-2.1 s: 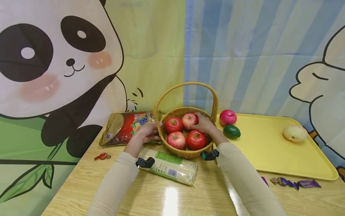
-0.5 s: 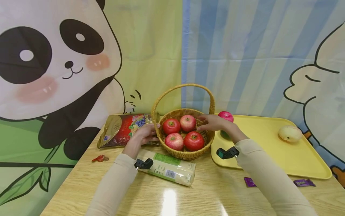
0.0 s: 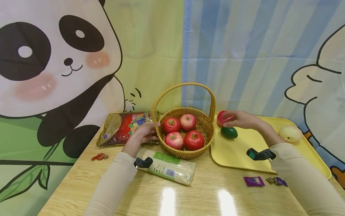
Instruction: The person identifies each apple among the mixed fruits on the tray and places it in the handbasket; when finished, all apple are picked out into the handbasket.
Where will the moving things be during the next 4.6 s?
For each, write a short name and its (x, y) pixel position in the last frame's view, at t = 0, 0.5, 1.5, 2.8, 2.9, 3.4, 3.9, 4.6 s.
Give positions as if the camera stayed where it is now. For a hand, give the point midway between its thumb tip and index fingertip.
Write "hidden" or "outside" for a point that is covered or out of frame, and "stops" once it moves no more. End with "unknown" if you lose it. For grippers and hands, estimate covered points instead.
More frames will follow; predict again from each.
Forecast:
bright pink apple: (224, 119) (224, 119) (224, 118) (235, 116) (237, 115) (246, 116) (253, 116) (249, 121)
right hand: (221, 121) (236, 117) (225, 117) (236, 114) (238, 114) (247, 114) (255, 116) (251, 120)

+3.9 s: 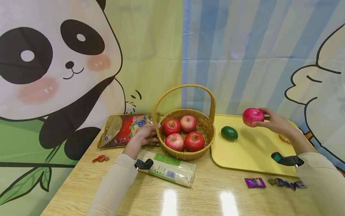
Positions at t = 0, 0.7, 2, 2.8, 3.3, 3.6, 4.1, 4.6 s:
bright pink apple: (253, 117) (249, 121) (224, 127) (210, 127) (203, 126) (201, 125) stops
right hand: (255, 116) (251, 121) (225, 127) (210, 127) (204, 126) (201, 125) stops

